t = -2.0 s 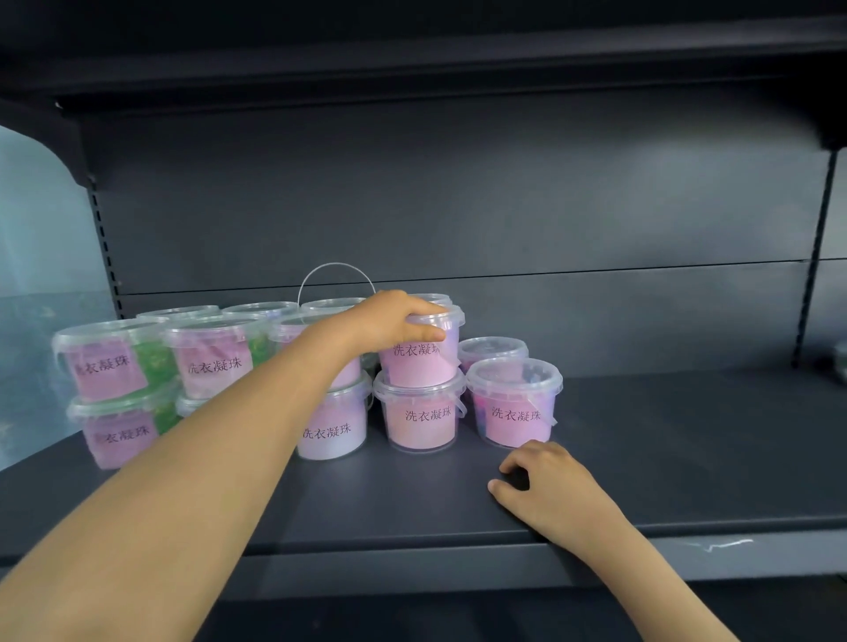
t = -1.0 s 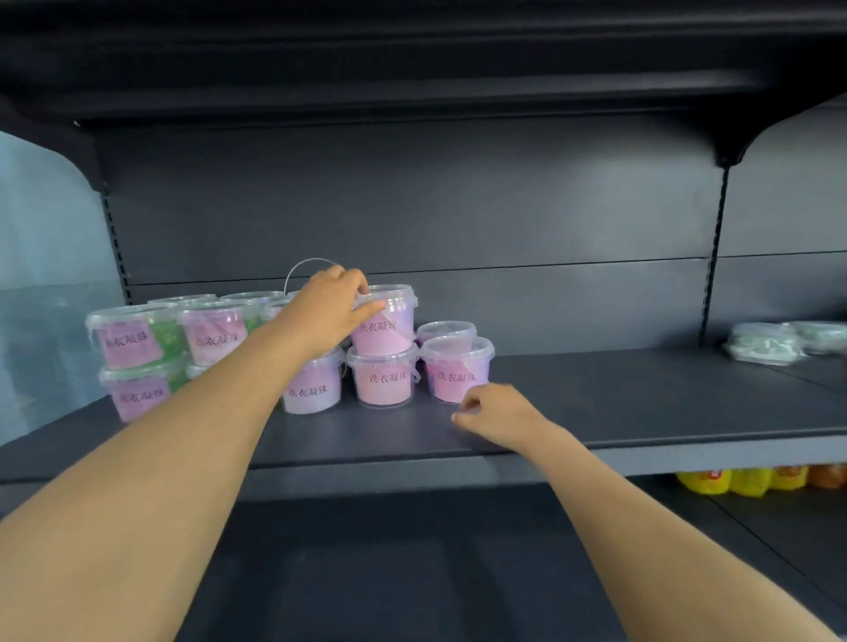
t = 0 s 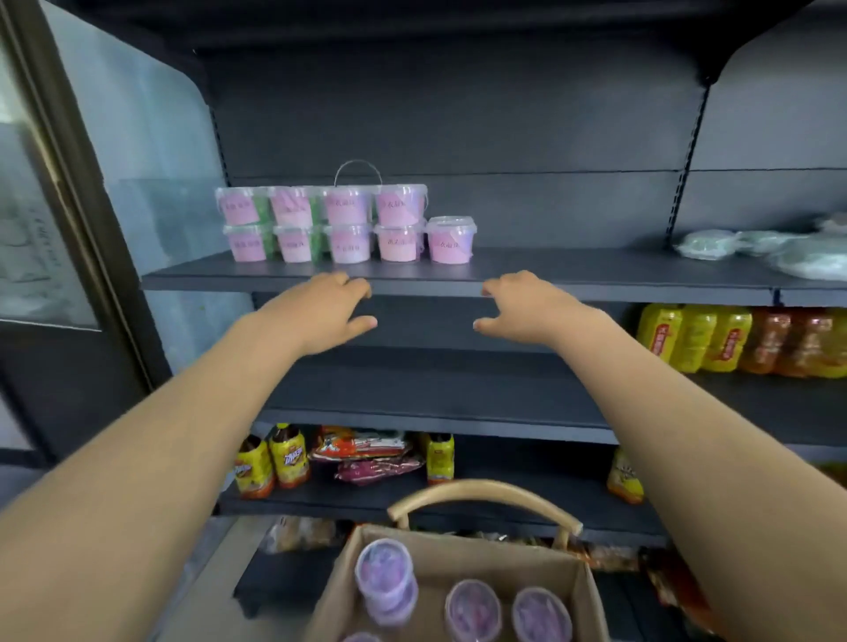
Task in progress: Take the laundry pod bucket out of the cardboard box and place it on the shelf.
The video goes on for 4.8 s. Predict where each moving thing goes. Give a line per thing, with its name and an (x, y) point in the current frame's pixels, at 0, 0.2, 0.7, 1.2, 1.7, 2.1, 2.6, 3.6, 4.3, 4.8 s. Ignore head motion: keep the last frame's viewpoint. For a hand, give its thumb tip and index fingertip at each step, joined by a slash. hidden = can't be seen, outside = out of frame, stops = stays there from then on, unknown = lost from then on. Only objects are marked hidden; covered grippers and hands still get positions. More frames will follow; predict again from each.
clear laundry pod bucket with pink label: hidden outside outside outside outside outside outside (389, 575) (280, 381) (340, 274)
clear laundry pod bucket with pink label: (472, 612) (472, 612) (472, 612) (472, 612) (472, 612) (472, 612) (473, 615) (470, 549) (428, 400) (462, 285)
left hand: (377, 314)/(368, 287) (377, 393)/(367, 363) (418, 559)/(404, 546) outside outside outside (417, 641)/outside (380, 562)/(368, 584) (276, 346)/(255, 372) (335, 244)/(319, 266)
right hand: (475, 319)/(488, 297) (478, 404)/(488, 373) (508, 584)/(514, 561) outside outside outside (479, 620)/outside (484, 546)/(489, 555) (432, 387)/(465, 395) (478, 257)/(492, 271)

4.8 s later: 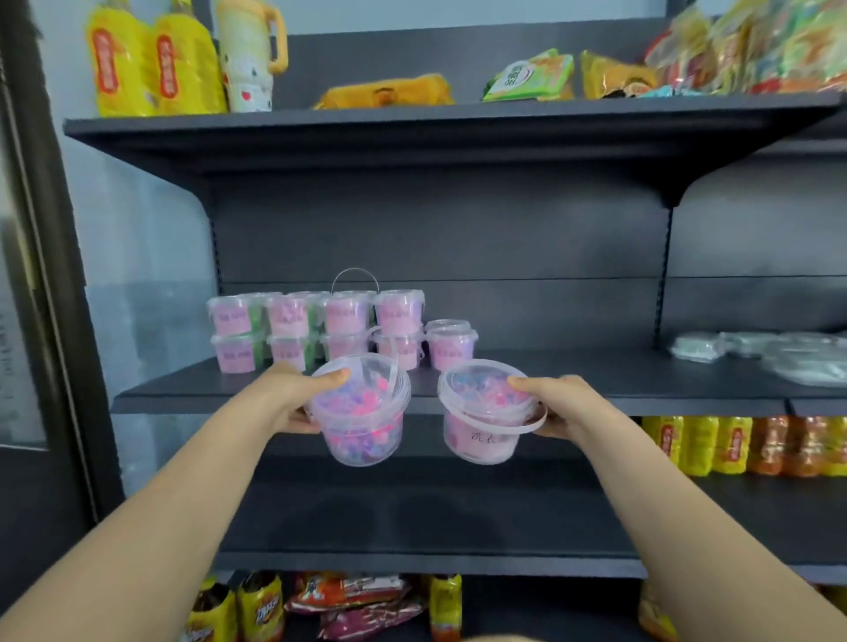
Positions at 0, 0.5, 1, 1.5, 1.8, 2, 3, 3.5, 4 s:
clear laundry pod bucket with pink label: (360, 409) (409, 349) (401, 320) (413, 331) (413, 337) (412, 343) (411, 347) (424, 334) (451, 302)
clear laundry pod bucket with pink label: (486, 410) (491, 338) (462, 299) (453, 296) (447, 293) (443, 302) (441, 300) (441, 286) (441, 286)
left hand: (354, 374)/(331, 395) (404, 323)/(382, 339) (399, 298)/(384, 312) (410, 311)/(400, 325) (411, 318)/(401, 330) (409, 325)/(400, 337) (408, 327)/(398, 340) (420, 312)/(409, 326) (448, 284)/(438, 296)
right hand: (504, 383)/(515, 394) (505, 321)/(516, 331) (476, 287)/(489, 292) (462, 284)/(472, 288) (459, 283)/(465, 289) (453, 289)/(459, 300) (456, 286)/(468, 299) (463, 284)/(469, 302) (471, 293)/(466, 297)

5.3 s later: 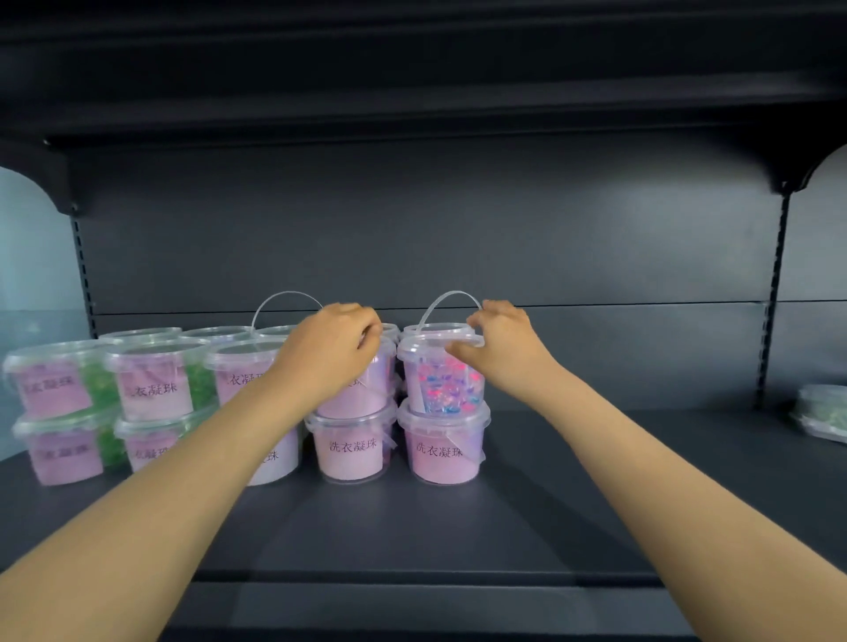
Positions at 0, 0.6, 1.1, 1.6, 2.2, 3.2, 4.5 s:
left hand: (372, 318)/(370, 329) (377, 345)/(371, 348) stops
right hand: (447, 343)/(468, 336) (393, 351)/(427, 349) (434, 364)/(430, 354) (412, 362)/(450, 349) (464, 367)/(451, 343) (444, 387)/(434, 343) (443, 441)/(443, 338)

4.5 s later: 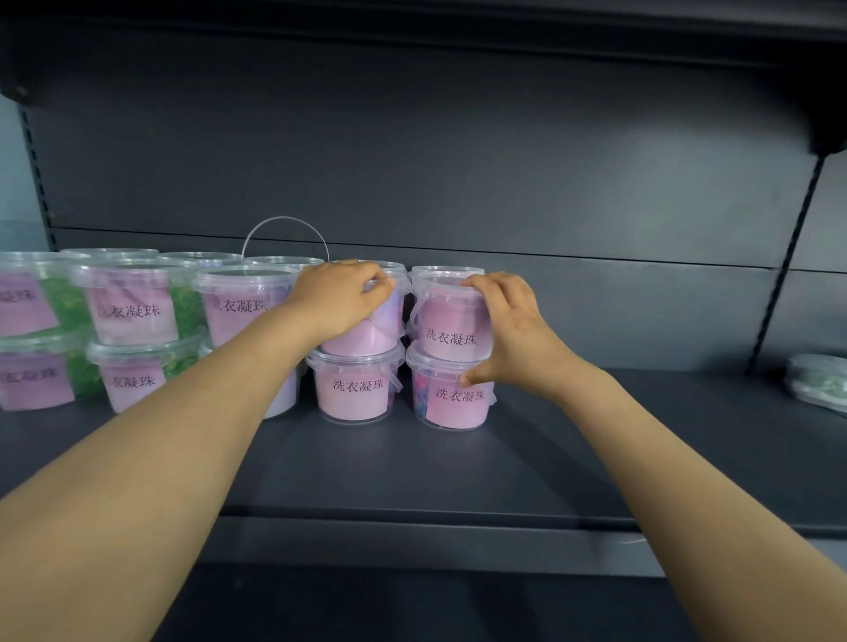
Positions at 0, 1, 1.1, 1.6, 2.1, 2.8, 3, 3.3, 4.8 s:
left hand: (388, 273)/(382, 279) (388, 280)/(375, 268) (384, 276)/(376, 257) (340, 363)/(341, 338) outside outside outside outside outside
right hand: (458, 385)/(463, 276) (460, 307)/(462, 274) (462, 297)/(467, 263) (539, 383)/(570, 344) outside outside outside outside outside

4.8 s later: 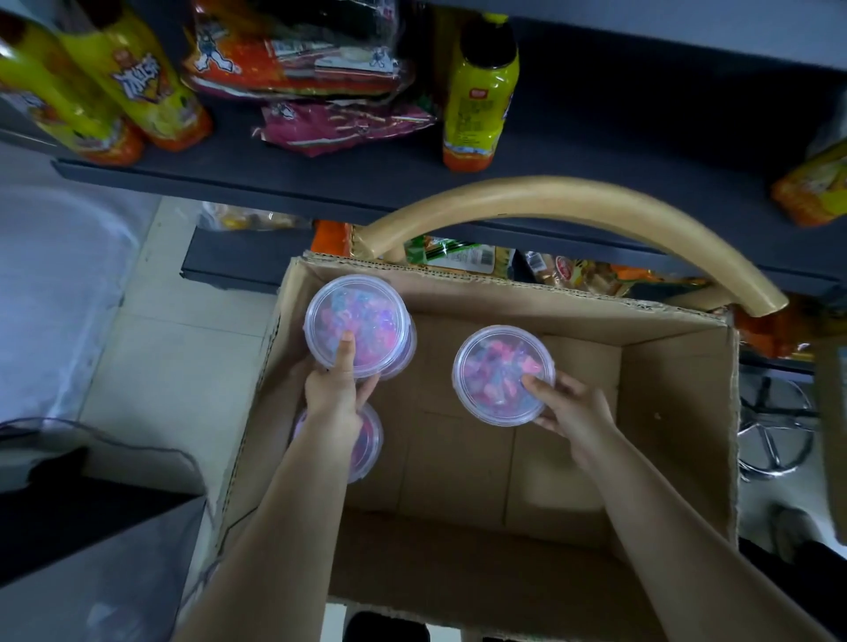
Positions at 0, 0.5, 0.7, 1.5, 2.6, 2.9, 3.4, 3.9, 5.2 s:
clear laundry pod bucket with pink label: (503, 376) (559, 349) (685, 289) hidden hidden hidden hidden hidden hidden
clear laundry pod bucket with pink label: (357, 327) (358, 337) (365, 270) hidden hidden hidden hidden hidden hidden
left hand: (351, 328)/(346, 341) (349, 327)/(337, 322) (341, 240)/(335, 270) unknown
right hand: (524, 375)/(528, 371) (599, 349)/(598, 364) (802, 290)/(770, 291) unknown

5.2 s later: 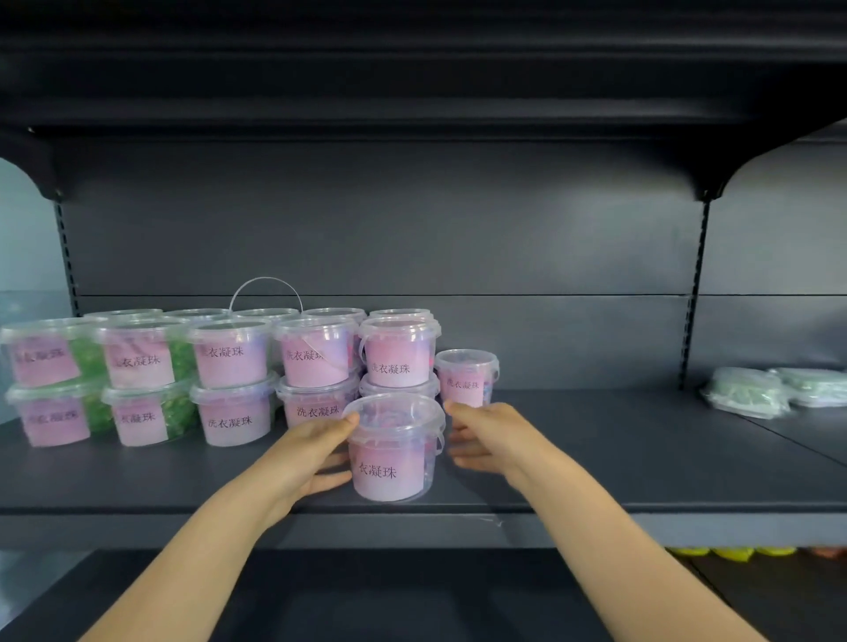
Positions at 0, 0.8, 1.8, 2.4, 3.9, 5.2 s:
clear laundry pod bucket with pink label: (393, 446) (478, 431) (477, 405) (476, 405) (472, 418) hidden
left hand: (361, 412)/(371, 425) (448, 441)/(446, 438) (420, 470)/(416, 449) (420, 468)/(414, 449) (369, 475)/(364, 454) outside
right hand: (439, 403)/(443, 420) (513, 395)/(516, 416) (478, 402)/(494, 383) (489, 402)/(489, 382) (482, 440)/(491, 407) outside

